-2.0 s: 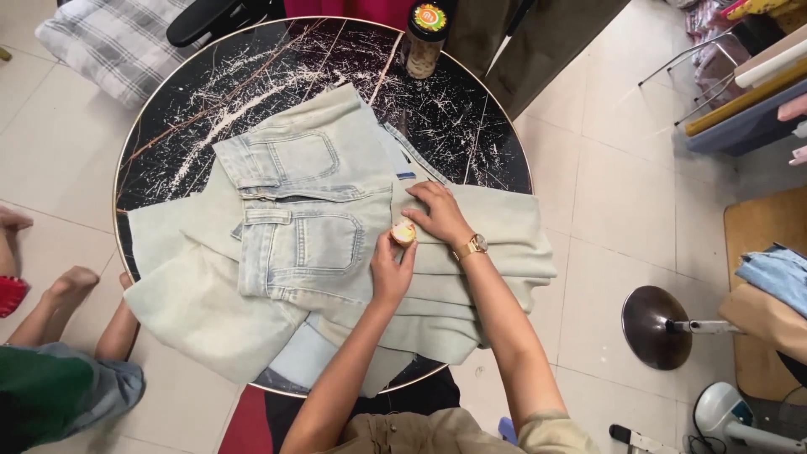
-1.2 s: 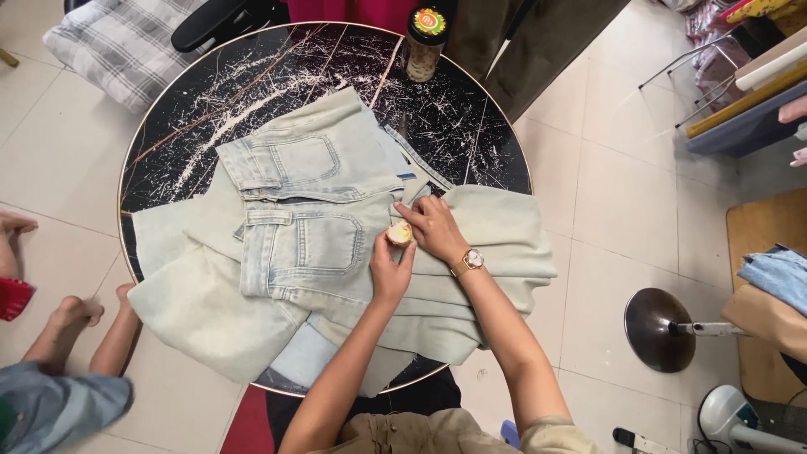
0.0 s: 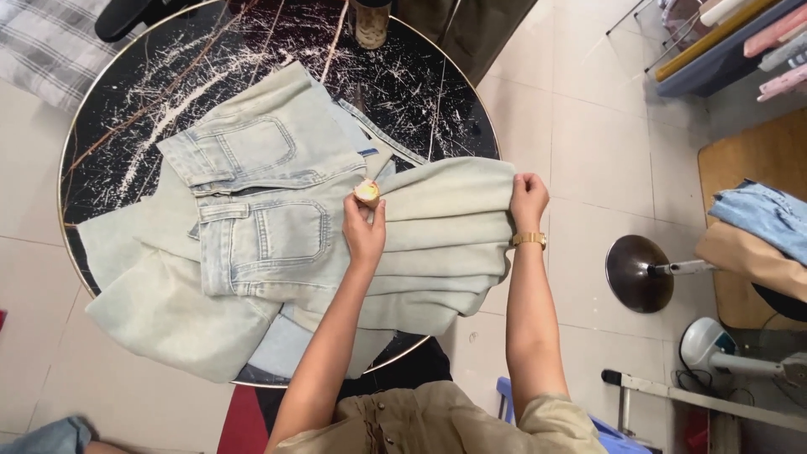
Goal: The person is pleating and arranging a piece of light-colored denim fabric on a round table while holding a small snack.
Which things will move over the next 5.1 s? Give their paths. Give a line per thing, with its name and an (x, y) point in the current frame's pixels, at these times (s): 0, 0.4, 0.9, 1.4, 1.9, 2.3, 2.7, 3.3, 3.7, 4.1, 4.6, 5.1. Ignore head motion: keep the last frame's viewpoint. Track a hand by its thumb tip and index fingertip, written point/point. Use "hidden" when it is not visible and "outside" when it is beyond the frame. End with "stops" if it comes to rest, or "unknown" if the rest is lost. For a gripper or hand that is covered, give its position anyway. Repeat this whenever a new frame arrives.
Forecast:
small ice cream cone: (367, 193) (367, 196) (347, 187) (365, 453) hidden hidden hidden hidden outside (440, 361) (441, 358) (433, 359)
left hand: (380, 203)/(361, 194) (381, 205)/(360, 196) (368, 200)/(344, 183) outside/(361, 435) outside outside outside outside outside (443, 366)/(428, 351) (439, 362)/(433, 350) (431, 365)/(424, 349)
right hand: (519, 175)/(518, 178) (469, 208)/(480, 184) (554, 250)/(549, 234) (539, 265)/(529, 250) (546, 275)/(537, 257) (535, 274)/(529, 256) (534, 274)/(528, 257) (530, 270)/(524, 254) (525, 267)/(520, 252) (514, 268)/(510, 252) (417, 288)/(425, 265) (369, 295)/(363, 268)

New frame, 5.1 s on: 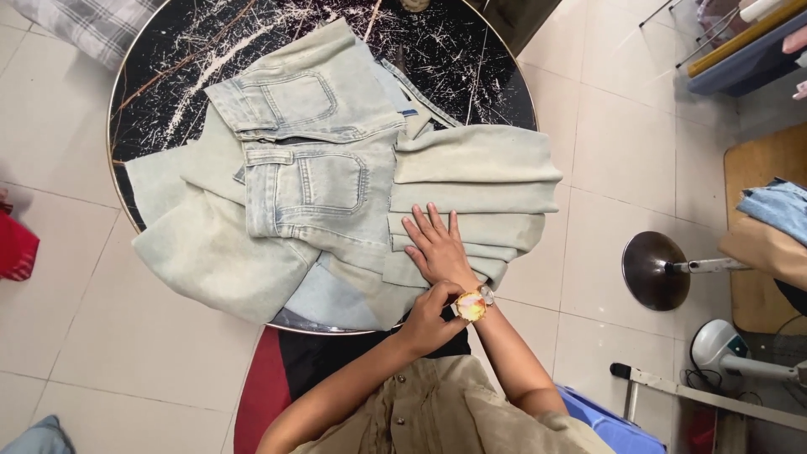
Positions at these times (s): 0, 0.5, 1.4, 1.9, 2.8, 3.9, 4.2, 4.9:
small ice cream cone: (470, 306) (473, 309) (361, 276) (364, 273) (404, 249) (424, 210) (390, 226) (381, 236)
pleated pale denim fabric piece: (470, 208) (472, 209) (466, 205) (469, 210) (471, 211) (473, 180) stops
left hand: (467, 313)/(463, 295) (469, 314)/(465, 298) (383, 278)/(362, 270) (383, 276)/(362, 268) (415, 266)/(398, 249) (432, 226)/(413, 210) (406, 242)/(386, 227) (398, 252)/(378, 237)
right hand: (405, 247)/(401, 219) (399, 257)/(400, 221) (440, 154)/(453, 120) (434, 179)/(443, 158) (444, 186)/(446, 155) (452, 111)/(447, 83) (451, 140)/(458, 102) (522, 211)/(530, 212)

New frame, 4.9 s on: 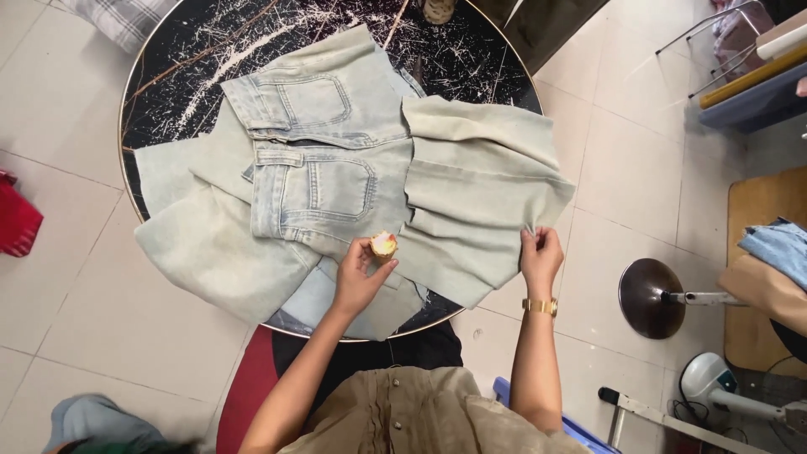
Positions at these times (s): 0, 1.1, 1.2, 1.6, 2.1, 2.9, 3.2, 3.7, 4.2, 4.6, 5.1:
small ice cream cone: (383, 247) (372, 255) (373, 254) (396, 256) (396, 257) (396, 258) (398, 259) (393, 257) (388, 254) (399, 240) (398, 238)
left hand: (399, 265)/(381, 247) (389, 271)/(369, 252) (389, 272)/(370, 252) (409, 277)/(393, 254) (408, 275)/(394, 257) (408, 276)/(395, 258) (409, 277)/(395, 258) (406, 275)/(393, 258) (403, 275)/(390, 255) (413, 255)/(400, 238) (412, 255)/(399, 238)
right hand: (525, 232)/(534, 234) (424, 265)/(427, 262) (424, 261)/(429, 259) (424, 254)/(430, 253) (425, 248)/(432, 229) (422, 238)/(428, 234) (428, 227)/(432, 226) (415, 245)/(427, 241) (417, 247)/(418, 249) (418, 249)/(417, 248) (483, 275)/(481, 273)

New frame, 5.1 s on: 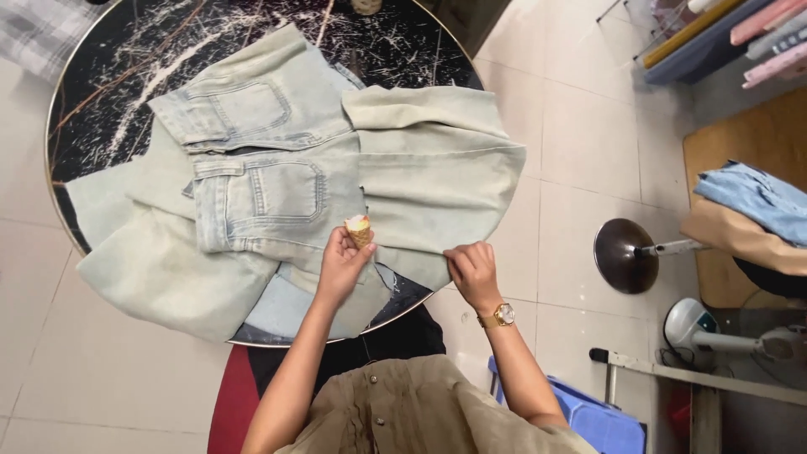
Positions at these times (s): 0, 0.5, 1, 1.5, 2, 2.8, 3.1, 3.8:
small ice cream cone: (358, 231) (362, 228) (365, 229) (358, 227) (358, 246) (376, 279) (399, 427) hidden
left hand: (374, 246)/(359, 231) (377, 244)/(361, 229) (378, 245)/(363, 231) (373, 243)/(358, 228) (374, 263)/(363, 245) (381, 307)/(380, 284) (381, 438)/(432, 423) outside/(400, 453)
right hand: (448, 254)/(445, 253) (490, 243)/(477, 250) (510, 240)/(508, 233) (504, 244)/(522, 231) (394, 238)/(391, 234) (377, 248)/(377, 242) stops

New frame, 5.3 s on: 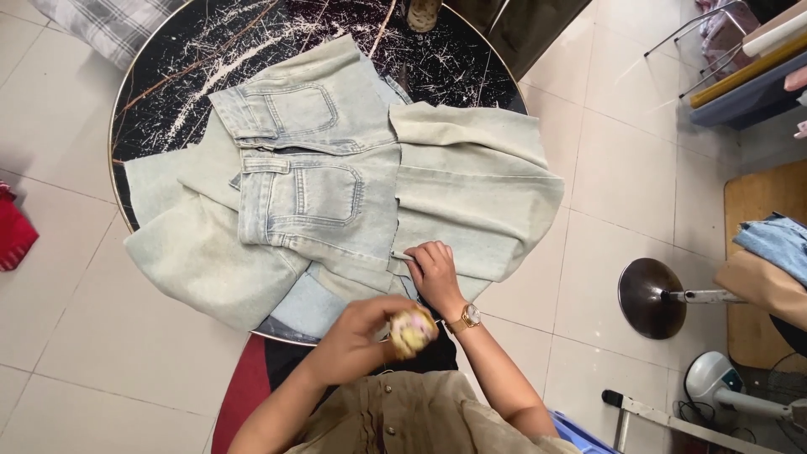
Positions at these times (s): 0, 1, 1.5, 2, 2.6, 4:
small ice cream cone: (411, 333) (352, 254) (384, 248) (386, 245) (388, 246) (397, 228)
left hand: (413, 348)/(418, 310) (379, 279)/(371, 265) (410, 271)/(406, 248) (410, 269)/(397, 248) (410, 270)/(398, 245) (421, 248)/(409, 218)
right hand: (406, 259)/(407, 253) (407, 262)/(406, 258) (410, 266)/(408, 259) (487, 274)/(484, 266) (484, 273)/(479, 265) (451, 230)/(445, 221)

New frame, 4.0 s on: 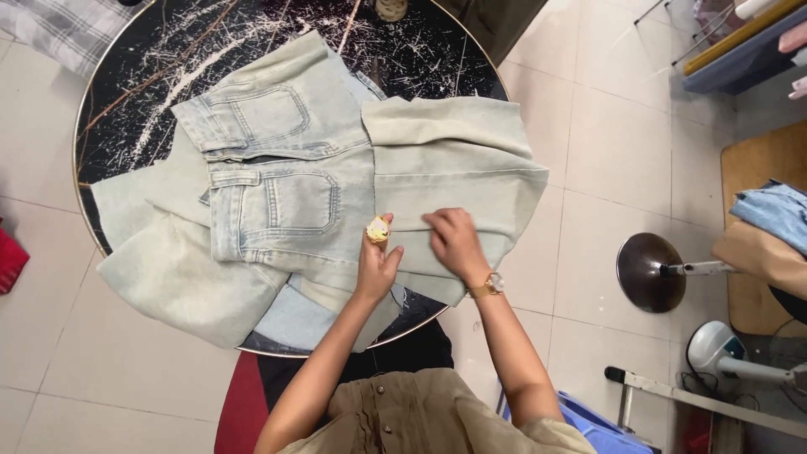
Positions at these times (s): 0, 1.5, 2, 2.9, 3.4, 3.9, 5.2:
small ice cream cone: (377, 232) (373, 232) (389, 231) (391, 230) (396, 232) (397, 232) (389, 213)
left hand: (402, 250)/(388, 220) (398, 251)/(381, 221) (415, 249)/(401, 220) (412, 248)/(399, 219) (413, 249)/(402, 220) (414, 250)/(404, 220) (411, 225)/(394, 195)
right hand: (433, 229)/(425, 220) (398, 256)/(411, 225) (410, 251)/(411, 225) (409, 126)/(406, 122) (405, 136)/(412, 121) (394, 172)/(400, 149) (398, 198)/(394, 194)

